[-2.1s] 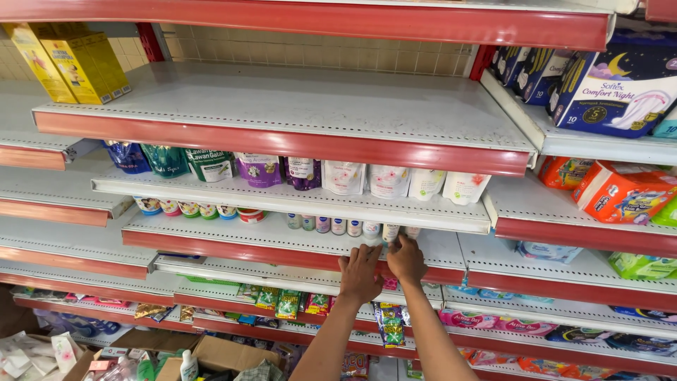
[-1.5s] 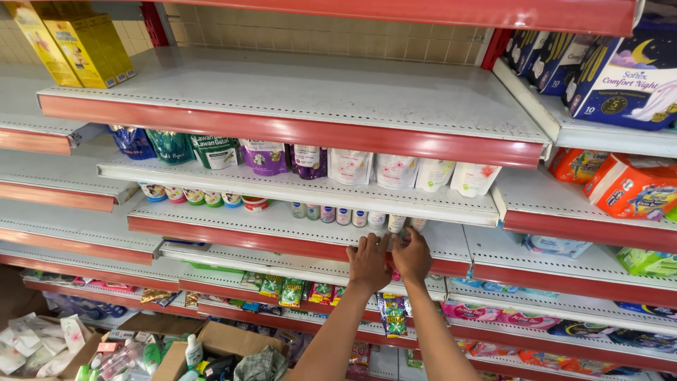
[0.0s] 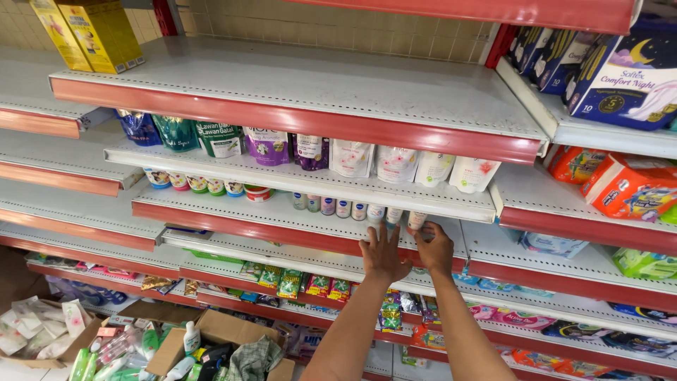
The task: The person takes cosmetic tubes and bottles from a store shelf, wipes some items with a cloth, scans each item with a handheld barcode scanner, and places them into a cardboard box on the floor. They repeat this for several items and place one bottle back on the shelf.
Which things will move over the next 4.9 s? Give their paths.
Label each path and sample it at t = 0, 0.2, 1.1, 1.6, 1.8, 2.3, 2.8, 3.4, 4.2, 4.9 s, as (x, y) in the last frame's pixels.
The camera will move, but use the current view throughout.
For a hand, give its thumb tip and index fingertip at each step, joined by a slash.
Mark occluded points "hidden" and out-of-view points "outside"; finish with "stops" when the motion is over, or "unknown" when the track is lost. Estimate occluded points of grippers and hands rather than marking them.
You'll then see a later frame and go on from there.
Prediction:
left hand: (407, 262)/(396, 223) (409, 262)/(396, 223) (410, 270)/(397, 226) (361, 233)/(354, 224) (347, 229)/(339, 220) (349, 231)/(345, 226) (349, 232)/(346, 227) (347, 235)/(344, 226) (221, 378)/(217, 370) (177, 369)/(176, 358)
right hand: (413, 231)/(426, 223) (410, 229)/(422, 223) (409, 228)/(421, 223) (387, 237)/(391, 231) (371, 238)/(376, 225) (366, 237)/(372, 220) (366, 238)/(372, 223) (367, 242)/(373, 229) outside/(269, 376) outside/(246, 378)

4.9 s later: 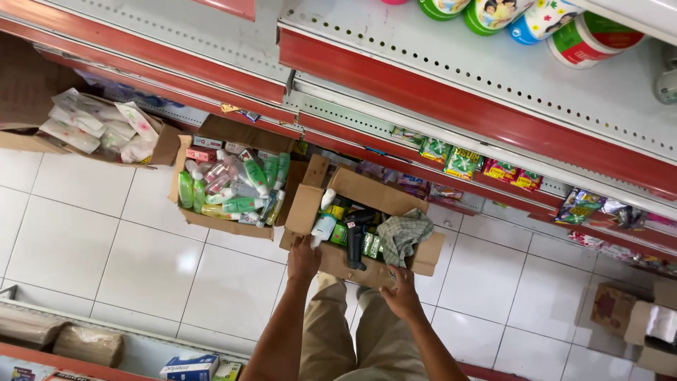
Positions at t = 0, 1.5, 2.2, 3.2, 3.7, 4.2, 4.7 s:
white and teal Caladine lotion bottle: (323, 229) (363, 268) (436, 258) (422, 226) (442, 218) (485, 233) (424, 237)
green checked cloth: (403, 235) (409, 242) (489, 298) (473, 212) (459, 316) (512, 308) (469, 285)
left hand: (318, 249)/(311, 235) (351, 259)/(369, 247) (432, 260)/(452, 242) (408, 222)/(439, 204) (457, 229)/(464, 215) (478, 255)/(502, 255) (439, 267)/(458, 250)
right hand: (381, 287)/(390, 262) (404, 258)/(408, 250) (506, 286)/(504, 266) (463, 220)/(484, 202) (477, 296)/(471, 279) (516, 312)/(535, 296) (480, 293)/(492, 279)

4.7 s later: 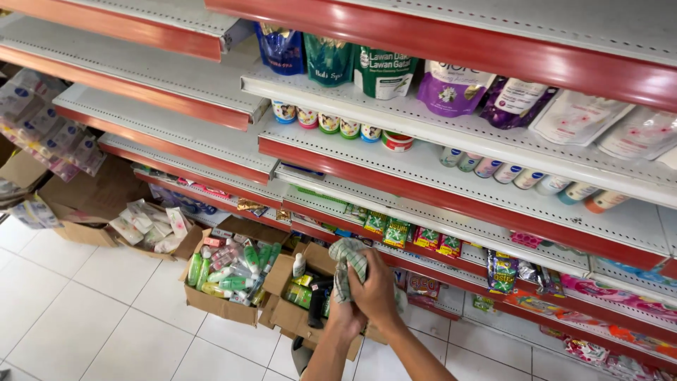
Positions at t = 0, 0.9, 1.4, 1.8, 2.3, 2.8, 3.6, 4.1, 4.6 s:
white and teal Caladine lotion bottle: (348, 265) (271, 268) (267, 267) (270, 265) (307, 254) (349, 256) (351, 257) (315, 256) (285, 268)
green checked cloth: (349, 265) (354, 301) stops
black handheld barcode scanner: (318, 300) (318, 300) (314, 290) (312, 266) (356, 290) (370, 302) (371, 306) (340, 293) (329, 288)
left hand: (346, 272)/(363, 264) (257, 260)/(279, 248) (255, 260)/(277, 251) (259, 256)/(281, 249) (290, 249)/(316, 240) (334, 247)/(353, 248) (331, 244)/(357, 248) (295, 248)/(319, 247) (269, 266)/(290, 259)
right hand: (350, 263)/(357, 254) (326, 333)/(332, 319) (310, 334)/(309, 316) (322, 281)/(328, 263) (348, 311)/(353, 300) (371, 329)/(375, 306) (372, 330)/(374, 304) (348, 323)/(352, 308) (322, 309)/(337, 293)

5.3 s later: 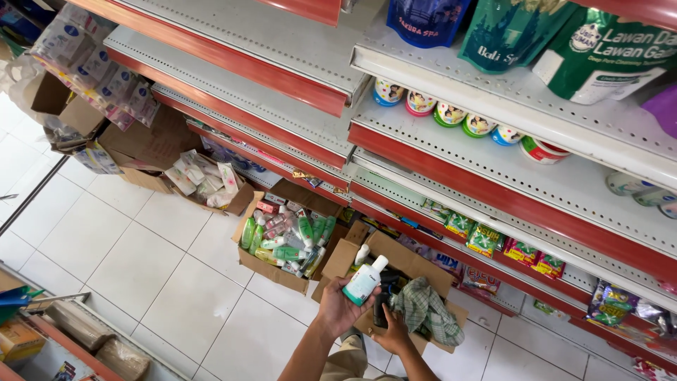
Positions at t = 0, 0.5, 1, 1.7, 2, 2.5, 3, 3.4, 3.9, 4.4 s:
white and teal Caladine lotion bottle: (364, 282) (414, 270) (534, 258) (555, 178) (553, 179) (577, 185) (574, 177) (575, 167) (566, 163) (567, 164)
left hand: (348, 278)/(368, 272) (419, 288)/(403, 255) (519, 264)/(519, 240) (539, 219)/(534, 168) (537, 217)/(530, 164) (547, 233)/(555, 200) (532, 215)/(538, 182) (529, 207)/(533, 179) (525, 205)/(529, 181) (518, 219)/(535, 184)
right hand: (372, 336)/(385, 300) (431, 294)/(425, 281) (533, 271)/(545, 259) (552, 203)/(591, 171) (547, 206)/(587, 172) (544, 229)/(563, 202) (539, 221)/(568, 191) (537, 213)/(563, 176) (531, 210)/(558, 170) (540, 199)/(563, 162)

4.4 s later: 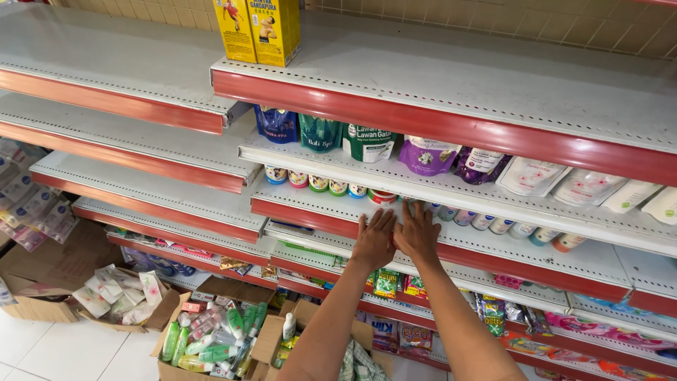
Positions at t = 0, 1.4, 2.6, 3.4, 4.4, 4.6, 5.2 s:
white and teal Caladine lotion bottle: (289, 327) (288, 320) (320, 347) (323, 307) (348, 302) (345, 306) (346, 300)
green checked cloth: (361, 363) (361, 363) (354, 364) (384, 323) (355, 312) (372, 378) (349, 333)
left hand: (390, 242)/(393, 216) (289, 338)/(293, 320) (303, 337)/(321, 328) (311, 298)/(329, 295) (314, 298)/(348, 293) (327, 297)/(350, 295) (332, 292)/(360, 292)
right hand: (400, 226)/(406, 199) outside (361, 377)/(364, 368) (421, 324)/(414, 307) (338, 319)/(343, 307) (361, 357)/(364, 354) (346, 334)/(351, 325)

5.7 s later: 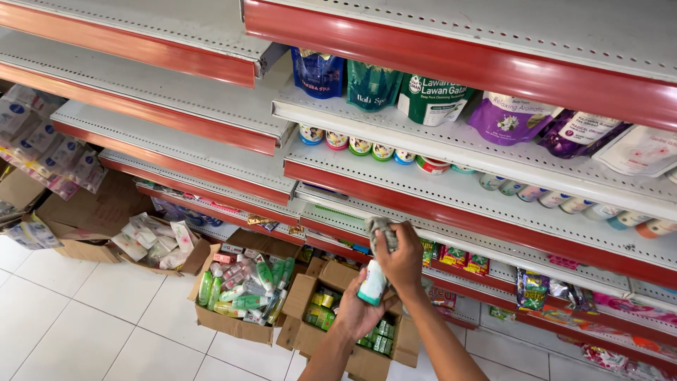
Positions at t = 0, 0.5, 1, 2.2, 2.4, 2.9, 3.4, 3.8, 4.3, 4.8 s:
white and teal Caladine lotion bottle: (373, 279) (345, 270) (331, 273) (302, 279) (322, 270) (370, 276) (384, 281) (381, 280) (365, 276) (322, 285)
green checked cloth: (382, 235) (354, 307) (391, 315) (390, 323) stops
black handheld barcode scanner: (341, 334) (341, 334) (341, 334) (367, 299) (402, 318) (402, 326) (403, 328) (402, 325) (393, 326) (356, 332)
left hand: (364, 269)/(384, 264) (334, 265)/(346, 253) (318, 268)/(333, 254) (290, 271)/(310, 261) (310, 266)/(330, 256) (358, 264)/(371, 254) (367, 261)/(392, 261) (364, 257)/(390, 258) (349, 258)/(375, 257) (305, 272)/(328, 262)
right hand: (379, 233)/(386, 232) (353, 312)/(360, 305) (371, 337)/(378, 318) (369, 332)/(380, 308) (377, 330)/(380, 320) (396, 358)/(401, 321) (405, 365)/(400, 326) (402, 360)/(401, 319) (390, 354)/(393, 324) (358, 339)/(363, 329)

